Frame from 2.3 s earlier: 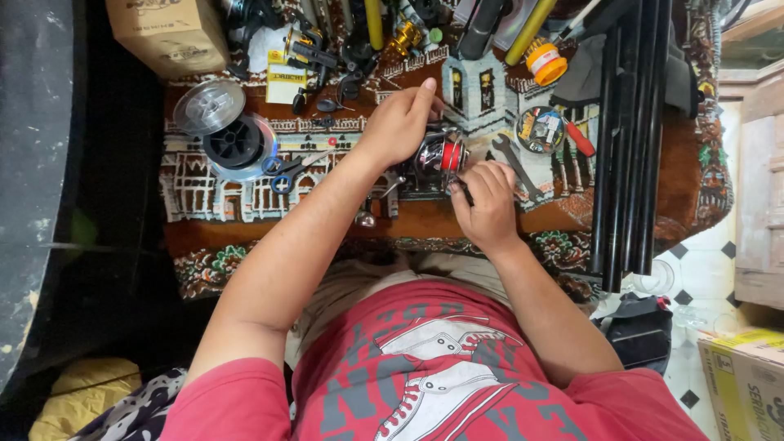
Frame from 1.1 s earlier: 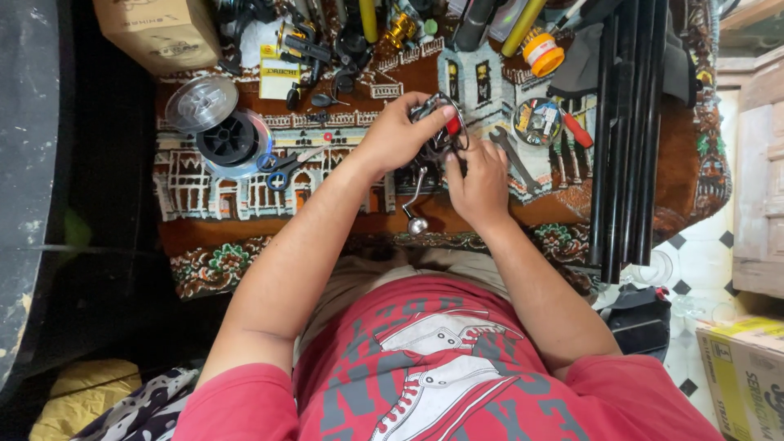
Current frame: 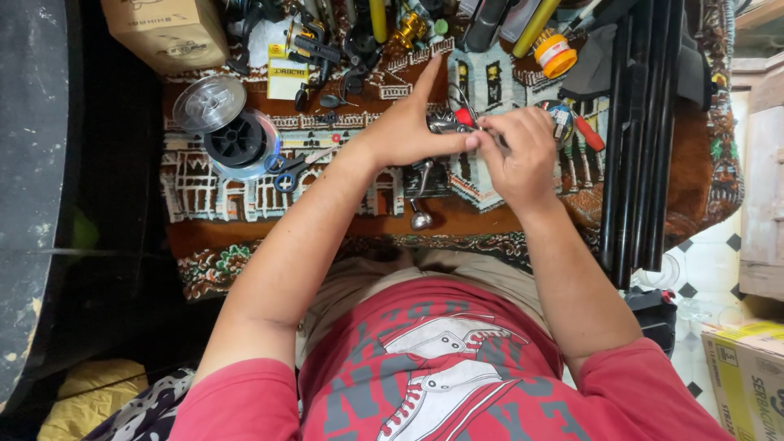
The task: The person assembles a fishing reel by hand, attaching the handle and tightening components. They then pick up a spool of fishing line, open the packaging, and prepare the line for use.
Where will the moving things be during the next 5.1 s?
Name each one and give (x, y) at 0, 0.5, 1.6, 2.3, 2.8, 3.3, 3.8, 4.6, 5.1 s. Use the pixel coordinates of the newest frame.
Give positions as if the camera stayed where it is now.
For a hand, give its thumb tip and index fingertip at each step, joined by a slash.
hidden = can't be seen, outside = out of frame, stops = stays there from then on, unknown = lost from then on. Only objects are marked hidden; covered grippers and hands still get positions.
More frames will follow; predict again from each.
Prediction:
left hand: (474, 144)/(435, 54) (474, 140)/(421, 57) (476, 156)/(428, 65) (430, 140)/(428, 117) (412, 124)/(423, 121) (416, 129)/(420, 156) (411, 125)/(414, 153) stops
right hand: (472, 128)/(480, 124) (488, 113)/(455, 109) (470, 82)/(470, 93) (469, 112)/(458, 85) (465, 113)/(456, 81) (497, 138)/(468, 118) (478, 155)/(482, 150) (470, 145)/(468, 133) (477, 154)/(487, 152)

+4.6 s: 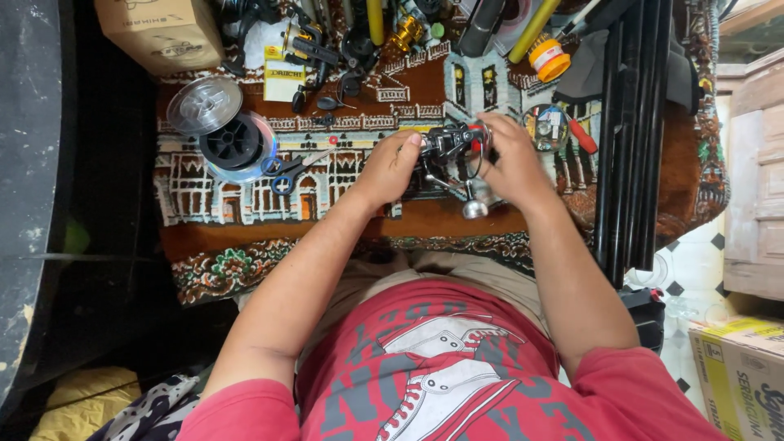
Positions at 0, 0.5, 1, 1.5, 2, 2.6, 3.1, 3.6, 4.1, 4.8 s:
right hand: (471, 152)/(470, 140) (479, 161)/(489, 159) (494, 130)/(474, 133) (489, 141)/(491, 140) (472, 165)/(473, 164) (481, 104)/(474, 105) (465, 192)/(482, 163) (485, 141)/(492, 146) (462, 164)/(483, 102) (490, 106)/(478, 100)

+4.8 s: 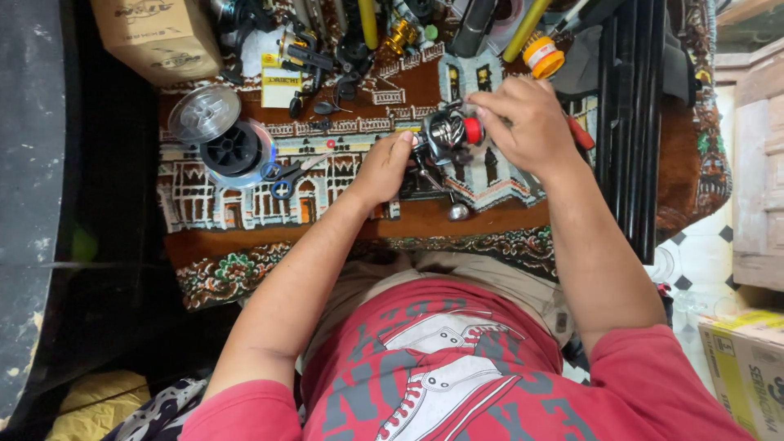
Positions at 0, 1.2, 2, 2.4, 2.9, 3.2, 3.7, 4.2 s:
black and silver spinning reel with red spool: (443, 135) (444, 139) (417, 123) (423, 121) (421, 120) (424, 117) (426, 119) (432, 120)
clear plastic line case: (505, 22) (505, 22) (505, 22) (505, 22) (505, 22) (505, 19) outside outside
spool of red fishing line: hidden hidden (511, 6) (511, 6) (511, 6) (511, 11) outside outside
left hand: (407, 137)/(416, 155) (405, 126)/(420, 153) (388, 122)/(389, 138) (403, 76)/(403, 67) outside (469, 1)/outside outside outside
right hand: (481, 108)/(469, 102) (450, 174)/(481, 118) (445, 149)/(453, 136) (448, 143)/(456, 134) (453, 143)/(462, 130) (453, 143)/(461, 129) (454, 145)/(462, 127) (463, 142)/(474, 120)

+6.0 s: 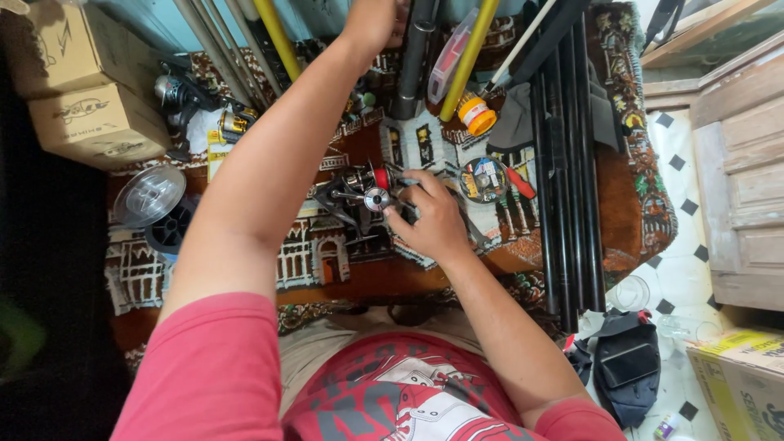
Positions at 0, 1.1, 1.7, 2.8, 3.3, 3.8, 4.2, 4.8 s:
black and silver spinning reel with red spool: (360, 189) (397, 204) (397, 214) (334, 251) stops
clear plastic line case: (452, 56) (460, 28) (451, 43) (442, 195) (432, 209) (433, 213) (441, 218) (464, 196)
spool of red fishing line: (452, 54) hidden hidden (446, 196) (434, 211) (434, 217) (428, 215) (435, 208)
right hand: (389, 208)/(402, 203) (395, 211)/(403, 200) (394, 218)/(402, 202) (446, 211)/(446, 201) (445, 238)/(439, 225) (432, 246)/(434, 227) (455, 238)/(451, 222) (436, 237)/(441, 215)

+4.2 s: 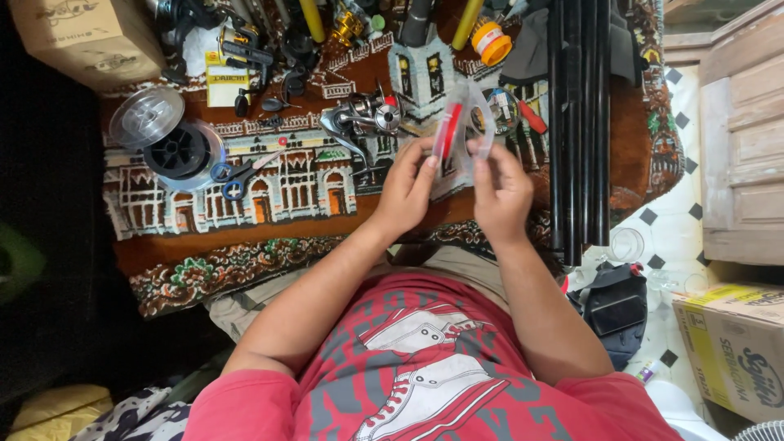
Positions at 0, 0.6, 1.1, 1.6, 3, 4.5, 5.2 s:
clear plastic line case: (463, 135) (490, 108) (493, 100) (493, 100) (447, 41) (220, 24) (189, 65)
spool of red fishing line: (451, 130) (460, 118) (475, 112) (479, 113) (468, 139) (442, 159) (471, 80)
left hand: (436, 158)/(447, 145) (451, 154)/(463, 135) (462, 156)/(466, 130) (465, 158)/(469, 132) (424, 105)/(429, 76) (241, 59)/(231, 37) (305, 108)/(303, 83)
right hand: (476, 156)/(473, 141) (457, 154)/(464, 131) (471, 149)/(478, 136) (479, 141)/(492, 144) (473, 163)/(480, 159) (431, 198)/(438, 164) (507, 78)/(482, 80)

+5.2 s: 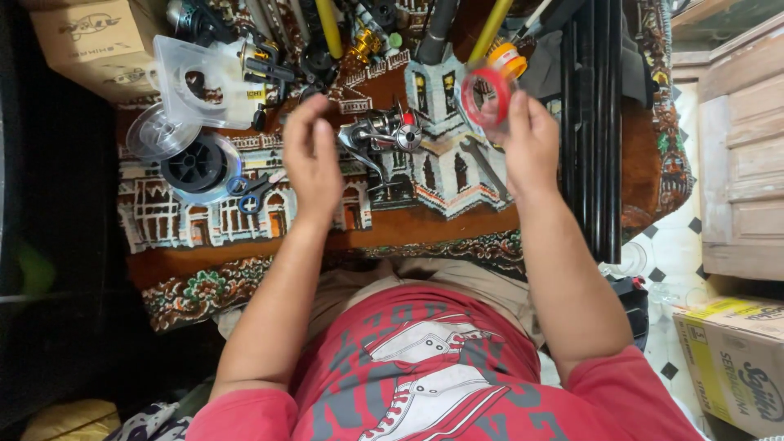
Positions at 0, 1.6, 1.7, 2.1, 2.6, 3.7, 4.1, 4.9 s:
black and silver spinning reel with red spool: (382, 132) (379, 115) (379, 115) (379, 118) (380, 116) (387, 130) (393, 135) (393, 153)
spool of red fishing line: (485, 98) (472, 1) (472, 1) (472, 1) outside (447, 9) stops
left hand: (325, 123)/(322, 99) (386, 152)/(367, 116) (386, 152)/(365, 113) (385, 152)/(362, 114) (385, 150)/(364, 113) (390, 157)/(364, 120) (391, 154)/(361, 125) (393, 160)/(359, 124)

